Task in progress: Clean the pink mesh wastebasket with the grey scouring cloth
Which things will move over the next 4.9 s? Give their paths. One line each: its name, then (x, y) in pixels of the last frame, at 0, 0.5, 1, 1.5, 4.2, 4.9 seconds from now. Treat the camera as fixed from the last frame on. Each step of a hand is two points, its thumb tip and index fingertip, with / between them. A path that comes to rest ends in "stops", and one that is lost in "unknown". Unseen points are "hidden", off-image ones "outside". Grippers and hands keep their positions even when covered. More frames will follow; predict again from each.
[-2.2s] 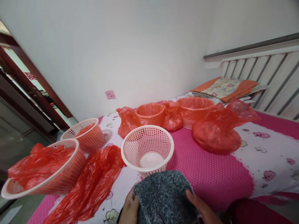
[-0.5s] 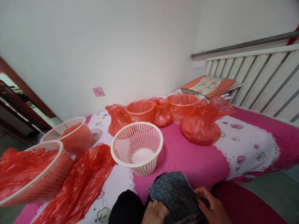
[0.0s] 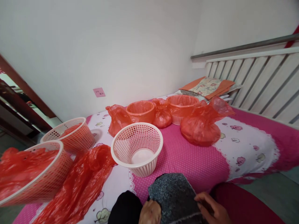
grey scouring cloth: (174, 198) (172, 197) (169, 196) (172, 198) (172, 198) (173, 191)
left hand: (163, 210)/(163, 217) (158, 205)/(153, 205) (155, 197)/(150, 197) (155, 202)/(147, 201) (160, 207)/(163, 204) (151, 198)/(140, 180)

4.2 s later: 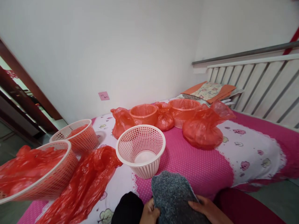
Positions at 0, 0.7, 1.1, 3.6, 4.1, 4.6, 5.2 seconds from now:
pink mesh wastebasket: (142, 151) (142, 151) (142, 151) (143, 153) (146, 167) (148, 171) (151, 177)
grey scouring cloth: (175, 198) (175, 189) (190, 212) hidden (194, 172) (169, 140) (137, 143)
left hand: (163, 207)/(165, 205) (154, 195)/(144, 179) (164, 207)/(164, 207) (123, 150)/(123, 141) (125, 157)/(130, 143) (129, 165)/(134, 148) (130, 165)/(133, 150)

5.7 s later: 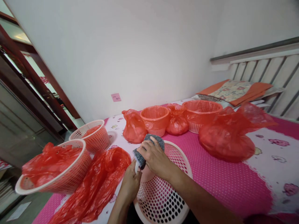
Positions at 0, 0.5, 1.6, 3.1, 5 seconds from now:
pink mesh wastebasket: (162, 187) (161, 185) (162, 186) (151, 180) (153, 165)
grey scouring cloth: (148, 148) (150, 148) (165, 151) (176, 176) (176, 175)
left hand: (140, 171)/(145, 158) (140, 173)/(144, 153) (139, 175)/(143, 156) (130, 171)/(131, 156) (150, 185)/(150, 181)
right hand: (142, 156)/(138, 155) (149, 151)/(143, 149) (172, 151)/(163, 141) (179, 176)/(180, 168) (179, 176)/(180, 170)

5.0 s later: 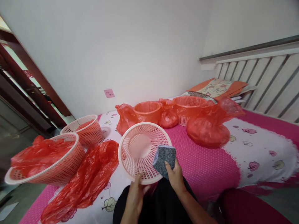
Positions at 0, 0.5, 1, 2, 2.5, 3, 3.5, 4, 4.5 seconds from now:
pink mesh wastebasket: (144, 152) (141, 157) (145, 151) (145, 151) (140, 156) (138, 155) (136, 154) stops
grey scouring cloth: (164, 160) (164, 160) (165, 159) (165, 160) (162, 162) (159, 164) (156, 163) stops
left hand: (141, 169)/(141, 167) (128, 169)/(125, 165) (140, 168)/(141, 166) (140, 169)/(145, 173) (138, 177)/(142, 178) (140, 176)/(144, 178) (139, 174)/(145, 175) stops
right hand: (166, 160)/(168, 156) (167, 161)/(168, 157) (167, 160)/(168, 157) (167, 161)/(168, 156) (163, 164)/(166, 158) (159, 166)/(163, 159) (156, 167)/(161, 159) stops

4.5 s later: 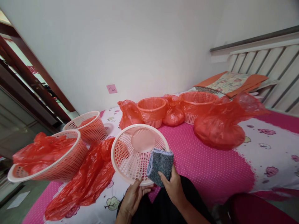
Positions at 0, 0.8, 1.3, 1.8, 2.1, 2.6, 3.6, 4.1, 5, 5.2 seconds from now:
grey scouring cloth: (160, 166) (161, 166) (163, 169) (157, 171) (155, 174) (149, 180) (159, 181) (167, 186) (161, 179) (160, 180)
left hand: (143, 176)/(149, 176) (144, 180)/(147, 175) (143, 178)/(144, 170) (137, 176)/(127, 170) (143, 181)/(141, 169) (147, 182)/(146, 172) (168, 223)/(174, 209) (157, 190)/(149, 176) (144, 163)/(144, 157) (144, 164)/(145, 159)
right hand: (160, 170)/(165, 161) (161, 170)/(164, 162) (163, 171)/(167, 164) (157, 176)/(162, 163) (154, 181)/(158, 166) (151, 191)/(151, 167) (163, 168)/(155, 172) (171, 166)/(160, 171) (166, 166)/(160, 166) (165, 169)/(160, 167)

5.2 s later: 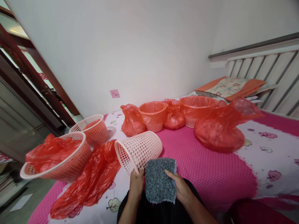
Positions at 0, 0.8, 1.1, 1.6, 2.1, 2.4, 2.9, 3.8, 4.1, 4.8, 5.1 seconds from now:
pink mesh wastebasket: (139, 152) (147, 157) (147, 157) (148, 157) (148, 157) (147, 153) (147, 150) (147, 151) (148, 149) (147, 152) (146, 153)
grey scouring cloth: (161, 180) (177, 167) (177, 141) (146, 154) (149, 152) (145, 147) (144, 143) (144, 145) (140, 148) (151, 142) (160, 138)
left hand: (146, 165)/(147, 160) (147, 174)/(150, 169) (149, 174)/(151, 168) (148, 175)/(152, 170) (150, 177)/(152, 170) (150, 171)/(153, 170) (147, 167)/(150, 167) (135, 150)/(138, 147) (136, 152)/(140, 150) (139, 154)/(144, 154) (139, 155)/(142, 155)
right hand: (165, 170)/(161, 168) (176, 158)/(176, 157) (174, 148)/(174, 147) (142, 173)/(142, 156) (144, 163)/(137, 156) (141, 155)/(135, 149) (136, 151)/(135, 146) (145, 144)/(147, 144) (143, 149)/(142, 147) (153, 140)/(153, 141) (162, 137)/(162, 138)

